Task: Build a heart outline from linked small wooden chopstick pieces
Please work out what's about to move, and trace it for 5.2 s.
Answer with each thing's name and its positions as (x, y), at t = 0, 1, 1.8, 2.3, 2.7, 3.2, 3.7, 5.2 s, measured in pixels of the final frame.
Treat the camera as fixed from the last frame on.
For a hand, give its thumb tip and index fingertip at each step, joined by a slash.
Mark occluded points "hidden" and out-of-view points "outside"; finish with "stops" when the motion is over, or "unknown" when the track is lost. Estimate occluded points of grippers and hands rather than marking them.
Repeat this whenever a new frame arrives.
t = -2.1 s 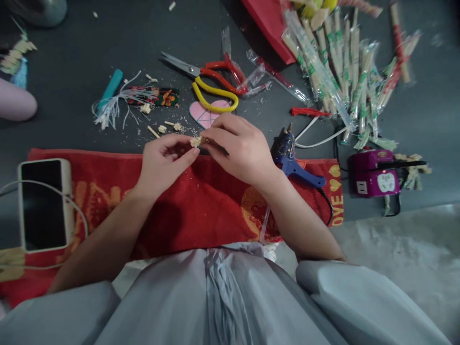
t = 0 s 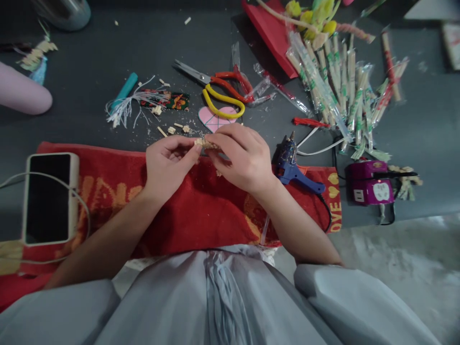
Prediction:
curved chain of small wooden chopstick pieces: (203, 143) (204, 145) (215, 146) (211, 144) (207, 153) (208, 154) (208, 156) (212, 165)
left hand: (205, 144)/(199, 147) (205, 146)/(201, 149) (202, 152)/(209, 143) (202, 153)/(204, 135) (203, 160)/(211, 151) (202, 161)/(212, 148) (195, 161)/(207, 146) (203, 159)/(204, 164)
right hand: (215, 144)/(204, 140) (214, 142)/(209, 148) (217, 142)/(215, 148) (222, 146)/(212, 142) (220, 156)/(213, 157) (221, 154)/(215, 156) (224, 159)/(216, 158) (220, 168)/(210, 165)

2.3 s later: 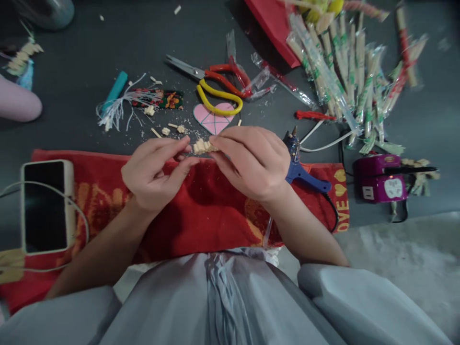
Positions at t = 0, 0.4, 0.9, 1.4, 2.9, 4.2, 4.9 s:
curved chain of small wooden chopstick pieces: (204, 147) (200, 157) (200, 159) (200, 162) (207, 170) (207, 146) (207, 146)
left hand: (196, 157)/(196, 138) (196, 164)/(203, 155) (196, 166)/(204, 154) (188, 167)/(198, 151) (197, 163)/(198, 169) (197, 150)/(199, 140) (198, 153)/(199, 141)
right hand: (216, 149)/(205, 145) (214, 160)/(206, 162) (214, 159)/(208, 161) (218, 164)/(209, 163) (214, 174)/(204, 171) (211, 144)/(205, 143) (210, 144)/(205, 146)

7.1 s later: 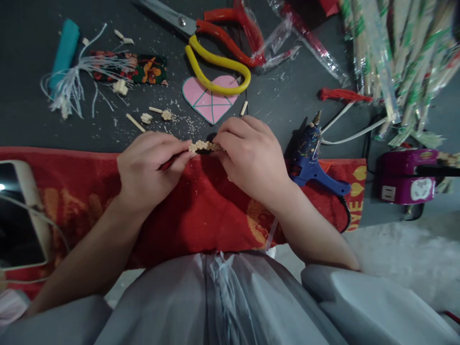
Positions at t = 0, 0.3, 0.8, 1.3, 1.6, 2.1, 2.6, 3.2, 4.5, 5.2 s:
curved chain of small wooden chopstick pieces: (206, 146) (206, 146) (205, 133) (188, 149) (197, 135) (176, 126) (177, 124) (189, 111) (197, 104) (197, 106)
left hand: (193, 150)/(195, 146) (193, 151)/(196, 146) (201, 150)/(191, 134) (210, 160)/(197, 155) (181, 133)/(184, 145) (159, 114)/(167, 133) (168, 127)/(167, 132) (173, 144)/(175, 133) (175, 157)/(170, 110) (179, 157)/(180, 115)
right hand: (218, 142)/(215, 151) (219, 142)/(215, 151) (214, 135)/(211, 139) (204, 148)/(194, 150) (229, 128)/(210, 113) (193, 163)/(209, 157) (192, 161)/(210, 147) (206, 141)/(219, 138) (216, 130)/(222, 131) (215, 135)/(221, 131)

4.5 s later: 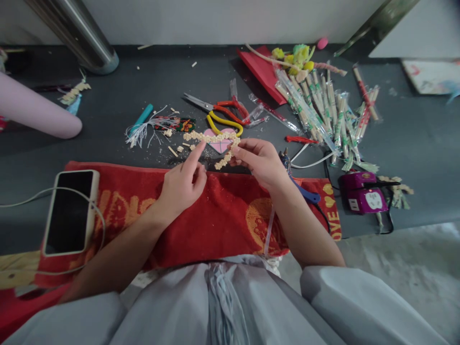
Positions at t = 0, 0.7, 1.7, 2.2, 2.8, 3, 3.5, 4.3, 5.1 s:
curved chain of small wooden chopstick pieces: (219, 138) (220, 139) (219, 137) (220, 137) (220, 136) (221, 136) (221, 136) (221, 154) (223, 157)
left hand: (200, 168)/(202, 142) (202, 169)/(206, 145) (202, 172)/(201, 141) (201, 171)/(199, 141) (200, 170)/(196, 139) (199, 170)/(195, 139) (199, 170)/(196, 143) (184, 167)/(189, 145) (199, 164)/(197, 160)
right hand: (229, 148)/(230, 152) (229, 148)/(230, 152) (230, 147)/(231, 152) (230, 146)/(230, 151) (230, 146)/(232, 150) (231, 146)/(232, 150) (231, 145)/(232, 150) (226, 161)/(234, 166) (236, 163)/(234, 163)

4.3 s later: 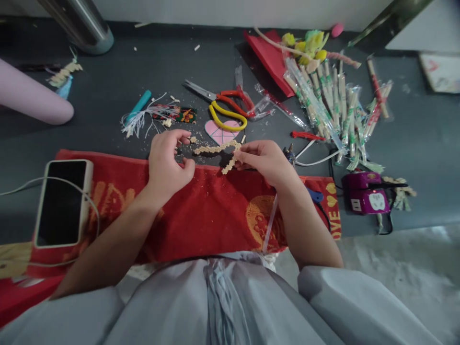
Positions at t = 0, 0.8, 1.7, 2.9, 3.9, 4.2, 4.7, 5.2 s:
left hand: (183, 161)/(189, 136) (199, 158)/(196, 154) (200, 152)/(199, 152) (200, 152)/(197, 151) (202, 153)/(199, 151) (200, 154)/(200, 149) (200, 153)/(198, 149) (203, 169)/(213, 160)
right hand: (228, 156)/(236, 161) (238, 157)/(236, 158) (241, 160)/(235, 160) (236, 155)/(231, 148) (228, 152)/(220, 147) (231, 153)/(223, 150) (232, 152)/(223, 146) (245, 160)/(232, 161)

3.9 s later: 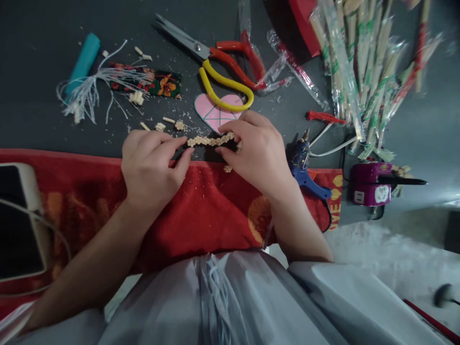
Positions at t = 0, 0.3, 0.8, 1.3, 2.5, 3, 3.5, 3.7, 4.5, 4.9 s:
curved chain of small wooden chopstick pieces: (220, 141) (221, 141) (222, 140) (224, 139) (224, 139) (224, 139) (210, 141) (204, 142) (217, 142) (224, 139)
left hand: (191, 147)/(188, 142) (189, 147)/(189, 140) (189, 146)/(186, 139) (195, 166)/(207, 151) (193, 169)/(201, 150) (192, 169)/(199, 151) (187, 150)/(180, 135) (188, 150)/(185, 138) (189, 151)/(187, 138) (191, 149)/(187, 138)
right hand: (226, 143)/(215, 135) (231, 143)/(219, 138) (232, 143)/(219, 133) (249, 156)/(231, 152) (250, 162)/(232, 144) (250, 163)/(234, 145) (214, 139)/(209, 137) (206, 137)/(203, 141) (215, 139)/(207, 129) (242, 142)/(234, 131)

